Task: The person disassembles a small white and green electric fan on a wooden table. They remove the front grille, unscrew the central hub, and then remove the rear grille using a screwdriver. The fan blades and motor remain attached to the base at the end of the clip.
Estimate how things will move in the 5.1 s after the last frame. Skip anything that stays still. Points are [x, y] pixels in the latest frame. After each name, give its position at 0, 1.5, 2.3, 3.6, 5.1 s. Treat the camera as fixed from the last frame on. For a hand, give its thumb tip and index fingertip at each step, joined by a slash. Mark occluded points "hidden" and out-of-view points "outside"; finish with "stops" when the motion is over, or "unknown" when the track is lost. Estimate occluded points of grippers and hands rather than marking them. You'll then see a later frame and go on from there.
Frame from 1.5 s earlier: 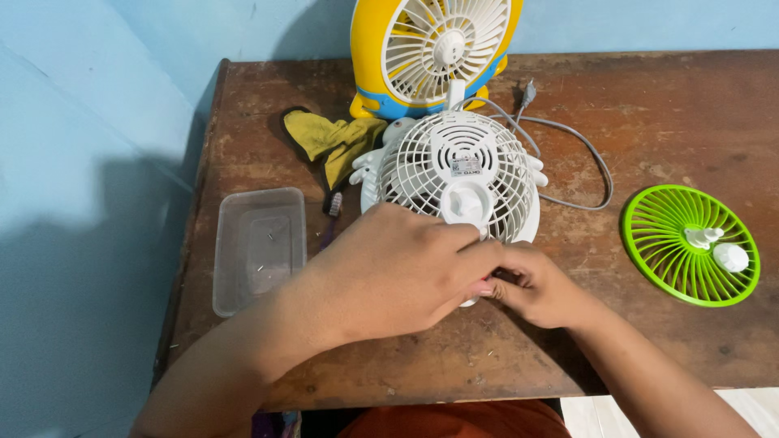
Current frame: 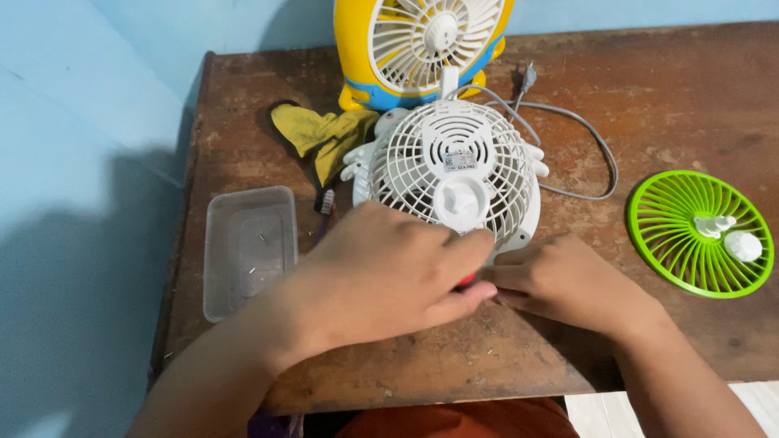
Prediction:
red and black screwdriver: [460, 280] [458, 278] [466, 262] hidden [475, 237]
left hand: [485, 299]/[457, 258] [476, 288]/[461, 252] [475, 285]/[480, 280] [484, 293]/[454, 264] [489, 246]/[498, 208]
right hand: [502, 306]/[487, 281] [495, 275]/[507, 262] [488, 273]/[502, 262] [484, 268]/[497, 266] [475, 305]/[473, 285]

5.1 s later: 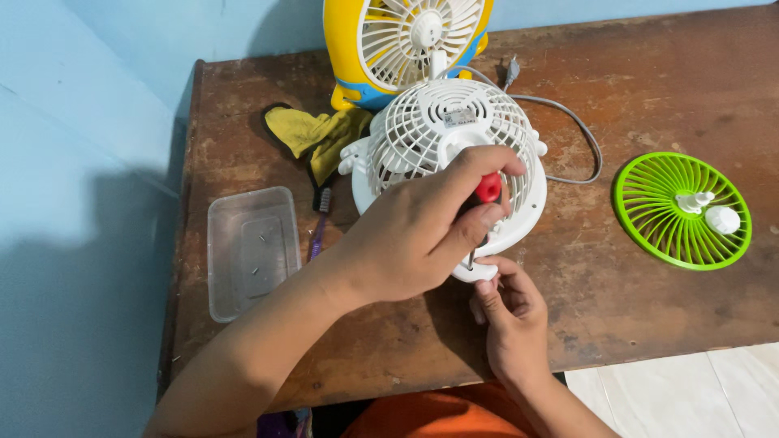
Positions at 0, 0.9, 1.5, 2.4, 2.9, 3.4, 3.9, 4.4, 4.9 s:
red and black screwdriver: [483, 204] [495, 199] [467, 258] [464, 277] [464, 275] [447, 266] [441, 266] [434, 267] [427, 269]
left hand: [497, 211]/[503, 175] [519, 221]/[499, 165] [485, 275]/[484, 249] [485, 299]/[468, 268] [480, 298]/[470, 264] [461, 294]/[459, 256] [457, 292]/[458, 254] [453, 288]/[446, 257] [454, 299]/[447, 264]
right hand: [482, 283]/[478, 264] [490, 277]/[487, 280] [491, 273]/[492, 279] [500, 280]/[491, 280] [492, 277]/[495, 271] [516, 251]/[524, 214] [501, 244]/[511, 207] [508, 241]/[500, 208] [520, 241]/[489, 238]

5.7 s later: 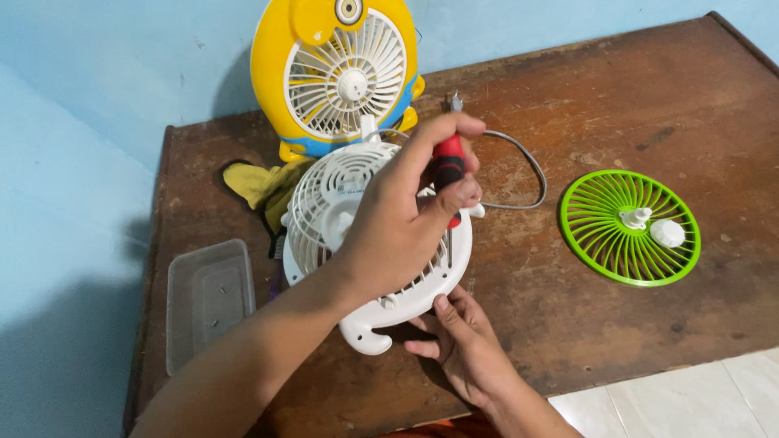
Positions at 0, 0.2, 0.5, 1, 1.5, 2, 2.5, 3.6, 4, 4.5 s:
red and black screwdriver: [448, 195] [448, 196] [454, 198] [458, 213] [454, 221] [457, 221] [467, 216] [463, 217] [457, 208] [468, 213]
left hand: [478, 189]/[481, 129] [473, 194]/[477, 140] [487, 200]/[484, 146] [463, 198]/[473, 166] [472, 189]/[496, 145] [484, 216]/[488, 188] [502, 205]/[507, 181] [479, 196]/[498, 176] [476, 176]/[489, 160] [511, 216]/[474, 188]
right hand: [440, 296]/[422, 277] [441, 295]/[422, 275] [445, 292]/[425, 275] [450, 293]/[427, 279] [454, 290]/[428, 280] [454, 290]/[430, 282] [456, 290]/[429, 281] [458, 286]/[433, 282] [458, 290]/[430, 278] [463, 287]/[434, 276]

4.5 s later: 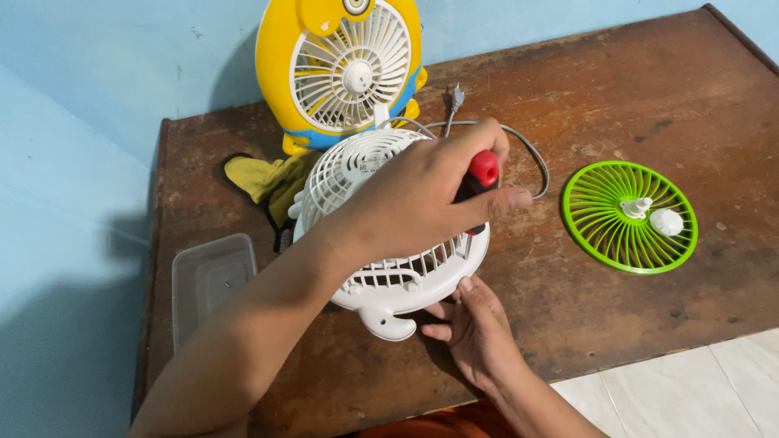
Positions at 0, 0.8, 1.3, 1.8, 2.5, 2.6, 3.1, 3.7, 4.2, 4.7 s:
small white electric fan: [389, 220] [395, 211] [393, 218] [402, 217] [452, 205] [455, 203] [454, 208] [459, 206] stops
red and black screwdriver: [477, 202] [365, 316] [340, 329] [294, 300] [323, 226] [340, 226] [342, 218] [333, 218] [338, 240] [341, 244]
left hand: [520, 204]/[483, 177] [402, 329]/[415, 295] [377, 340]/[384, 301] [328, 295]/[331, 272] [346, 218]/[318, 176] [367, 221]/[339, 180] [373, 219]/[354, 178] [366, 227]/[345, 183] [353, 249]/[360, 206] [368, 268]/[382, 220]
right hand: [468, 278]/[439, 268] [473, 273]/[444, 268] [476, 270]/[446, 264] [494, 264]/[459, 254] [541, 230]/[498, 230] [541, 230]/[502, 226] [541, 234]/[505, 233] [544, 232]/[510, 229] [547, 231]/[513, 229] [545, 236]/[516, 231]

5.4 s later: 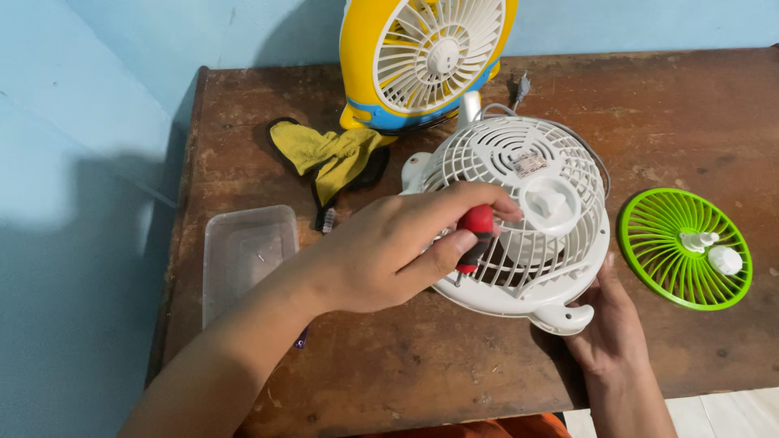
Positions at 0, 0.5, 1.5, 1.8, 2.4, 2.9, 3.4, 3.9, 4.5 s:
small white electric fan: [517, 213] [515, 214] [509, 207] [516, 210] [523, 213] [523, 197] [526, 198] [519, 199] [543, 207]
red and black screwdriver: [471, 246] [466, 235] [400, 206] [462, 296] [474, 308] [486, 292] [492, 296] [499, 308] [492, 192]
left hand: [489, 248]/[500, 211] [504, 252]/[517, 192] [433, 224]/[421, 196] [476, 324]/[488, 284] [491, 308]/[489, 288] [514, 283]/[505, 254] [500, 275]/[504, 256] [501, 282]/[510, 263] [520, 212]/[522, 174]
right hand: [608, 257]/[569, 246] [605, 257]/[565, 245] [610, 254]/[561, 247] [618, 247]/[569, 237] [622, 246]/[563, 228] [648, 252]/[564, 235] [522, 293]/[529, 262] [530, 291]/[534, 276] [571, 295]/[576, 263]

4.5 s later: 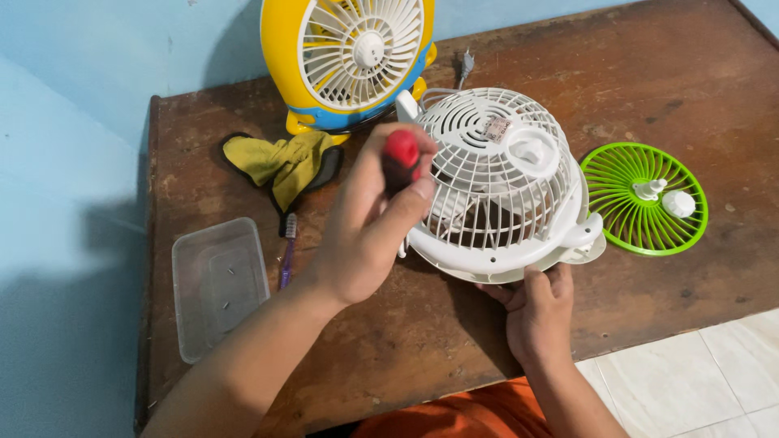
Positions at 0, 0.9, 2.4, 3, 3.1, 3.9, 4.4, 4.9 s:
small white electric fan: [493, 183] [511, 185] [507, 184] [505, 180] [505, 180] [504, 180] [489, 180] [498, 179]
red and black screwdriver: [402, 176] [411, 178] [406, 207] [405, 203] [408, 205] [372, 167] [399, 277] [413, 288]
left hand: [429, 191]/[429, 154] [439, 181]/[427, 132] [436, 209]/[408, 191] [402, 204]/[436, 159] [417, 206]/[436, 172] [376, 156]/[378, 133] [509, 283]/[519, 260] [493, 280]/[506, 239]
right hand: [530, 265]/[533, 232] [538, 261]/[558, 227] [529, 265]/[555, 231] [526, 265]/[552, 229] [526, 265]/[551, 228] [525, 266]/[555, 230] [510, 267]/[547, 229] [514, 267]/[557, 228]

